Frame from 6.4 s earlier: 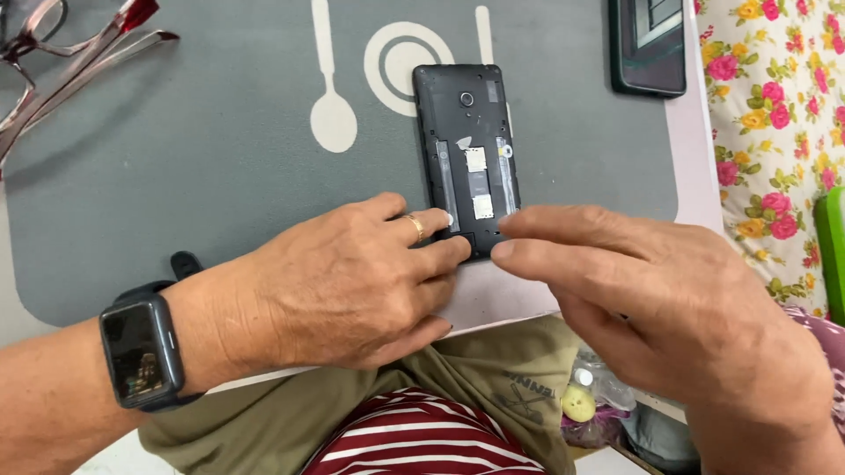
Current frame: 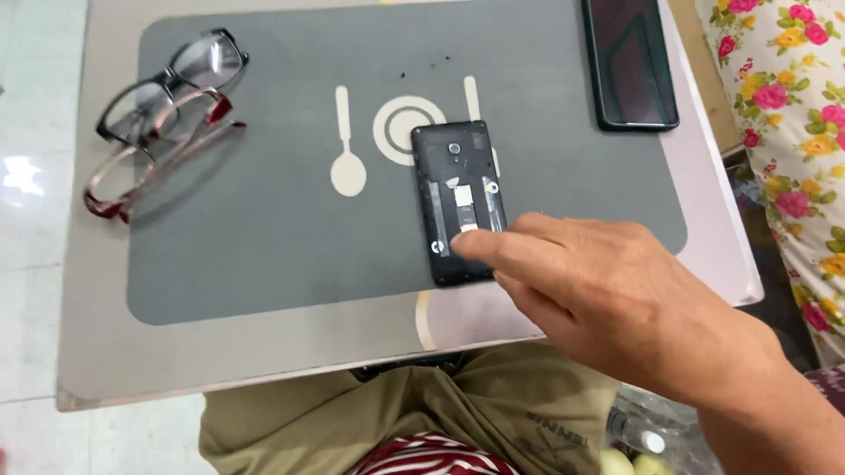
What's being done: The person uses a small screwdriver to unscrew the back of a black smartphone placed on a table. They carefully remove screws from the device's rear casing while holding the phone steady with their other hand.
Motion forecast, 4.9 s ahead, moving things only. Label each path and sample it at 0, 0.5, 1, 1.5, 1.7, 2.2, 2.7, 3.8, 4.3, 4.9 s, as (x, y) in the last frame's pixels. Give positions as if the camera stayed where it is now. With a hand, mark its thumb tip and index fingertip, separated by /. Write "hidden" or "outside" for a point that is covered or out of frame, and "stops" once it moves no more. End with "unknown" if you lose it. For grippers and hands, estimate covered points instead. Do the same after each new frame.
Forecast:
small brass screwdriver: hidden hidden hidden (506, 266) (477, 273) (494, 269) (499, 264) (500, 268) (493, 270) (488, 268)
right hand: (514, 265)/(467, 241) (520, 261)/(476, 239) (516, 274)/(474, 253) (494, 260)/(483, 236) (508, 272)/(470, 254) (487, 267)/(473, 246) (490, 259)/(474, 235) (518, 238)/(492, 238) (519, 241)/(486, 245) (494, 242)/(482, 242)

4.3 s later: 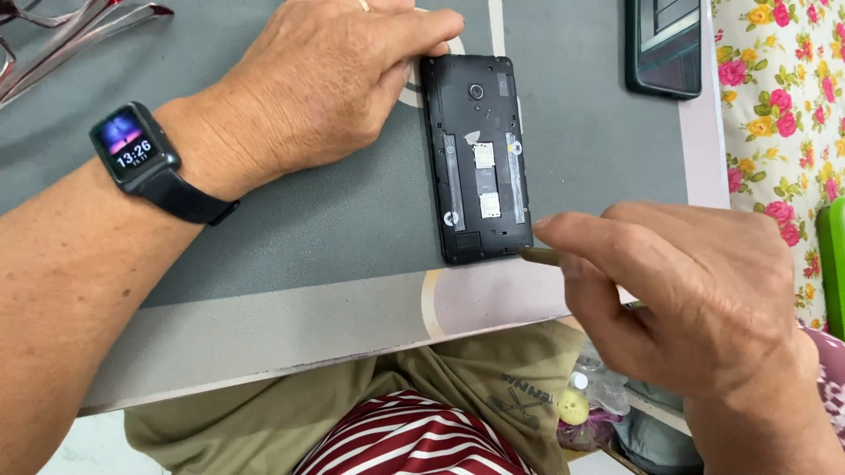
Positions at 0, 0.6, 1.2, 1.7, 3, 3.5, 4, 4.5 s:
small brass screwdriver: (557, 259) (550, 256) hidden hidden (545, 255) (577, 259) (571, 259) (550, 257)
left hand: (398, 59)/(425, 57) (402, 67)/(422, 64) (405, 68)/(451, 53) (403, 67)/(451, 56) (406, 72)/(452, 57) (398, 71)/(446, 67) (401, 77)/(446, 69) (406, 75)/(445, 74)
right hand: (593, 225)/(553, 228) (559, 224)/(546, 223) (565, 271)/(512, 259) (562, 252)/(529, 236) (553, 243)/(538, 222) (577, 292)/(560, 199) (562, 246)/(559, 208) (577, 245)/(577, 258)

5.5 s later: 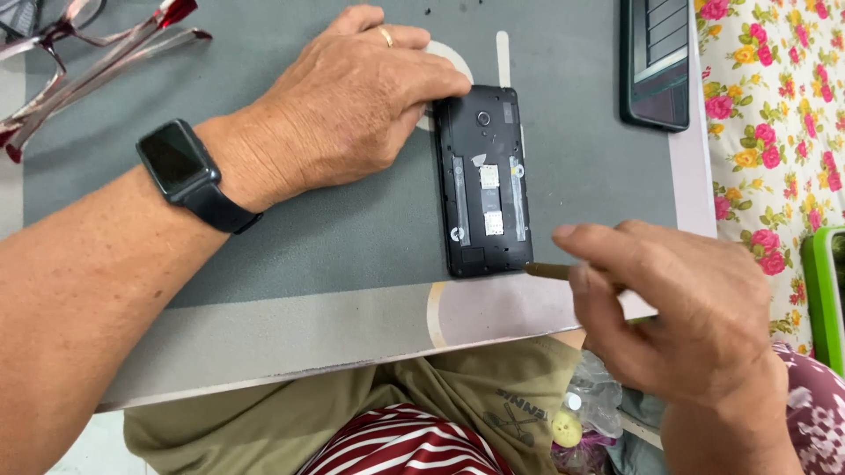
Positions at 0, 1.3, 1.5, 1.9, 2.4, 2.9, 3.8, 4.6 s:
small brass screwdriver: (560, 272) (554, 269) (556, 269) (557, 270) (577, 272) (544, 270) (572, 271) (546, 274)
right hand: (592, 255)/(567, 242) (578, 250)/(563, 233) (583, 248)/(559, 230) (586, 250)/(562, 233) (595, 257)/(563, 231) (584, 266)/(551, 251) (580, 263)/(553, 231) (569, 270)/(530, 250)

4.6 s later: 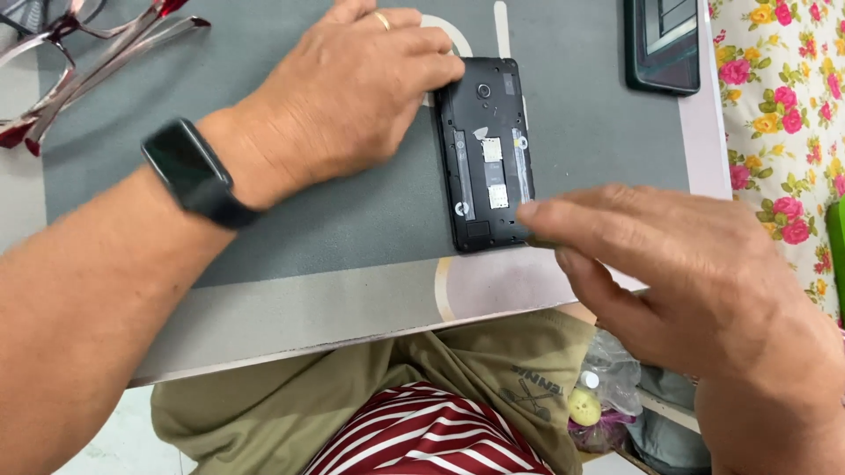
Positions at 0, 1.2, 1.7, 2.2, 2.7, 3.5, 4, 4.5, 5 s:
small brass screwdriver: (547, 244) hidden (528, 233) (555, 236) (540, 234) (538, 235) (537, 235) (603, 210) outside
left hand: (419, 93)/(446, 84) (398, 153)/(441, 142) (400, 154)/(433, 146) (396, 156)/(429, 150) (403, 153)/(436, 147) (398, 159)/(443, 145) (401, 161)/(446, 144) (391, 155)/(439, 148) (405, 163)/(446, 139)
right hand: (569, 240)/(528, 220) (576, 247)/(527, 220) (568, 250)/(536, 214) (554, 237)/(537, 205) (555, 232)/(537, 208) (576, 263)/(525, 227) (557, 247)/(543, 210) (643, 239)/(610, 187) outside

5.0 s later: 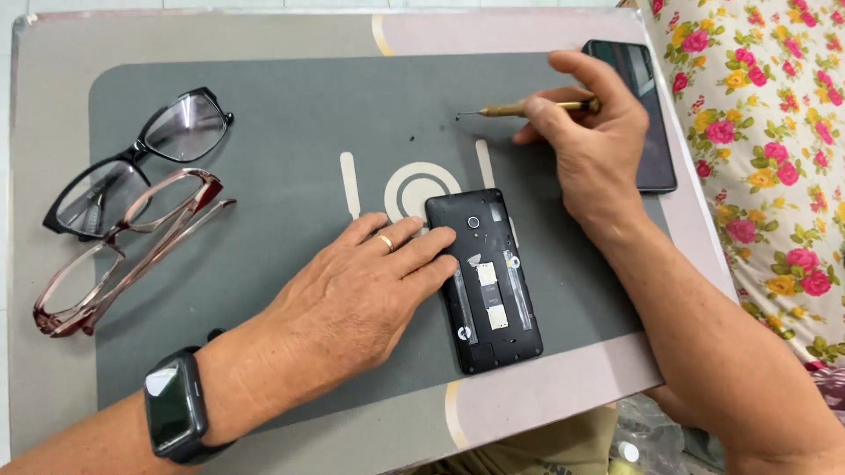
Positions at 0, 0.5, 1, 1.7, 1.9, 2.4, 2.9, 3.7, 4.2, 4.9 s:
small brass screwdriver: (528, 108) (527, 114) (536, 120) (595, 234) (590, 234) (589, 235) (589, 235) (590, 238) (602, 238) (588, 239)
tiny black screw: (457, 117) (459, 119) (465, 123) (520, 239) (516, 239) (516, 240) (515, 241) (515, 242) (519, 237) (521, 247)
right hand: (530, 99)/(550, 58) (529, 106)/(547, 67) (541, 111)/(554, 77) (599, 227)/(614, 188) (595, 228)/(609, 191) (590, 229)/(605, 191) (589, 232)/(605, 193) (588, 238)/(605, 196) (594, 235)/(626, 192) (578, 236)/(578, 198)

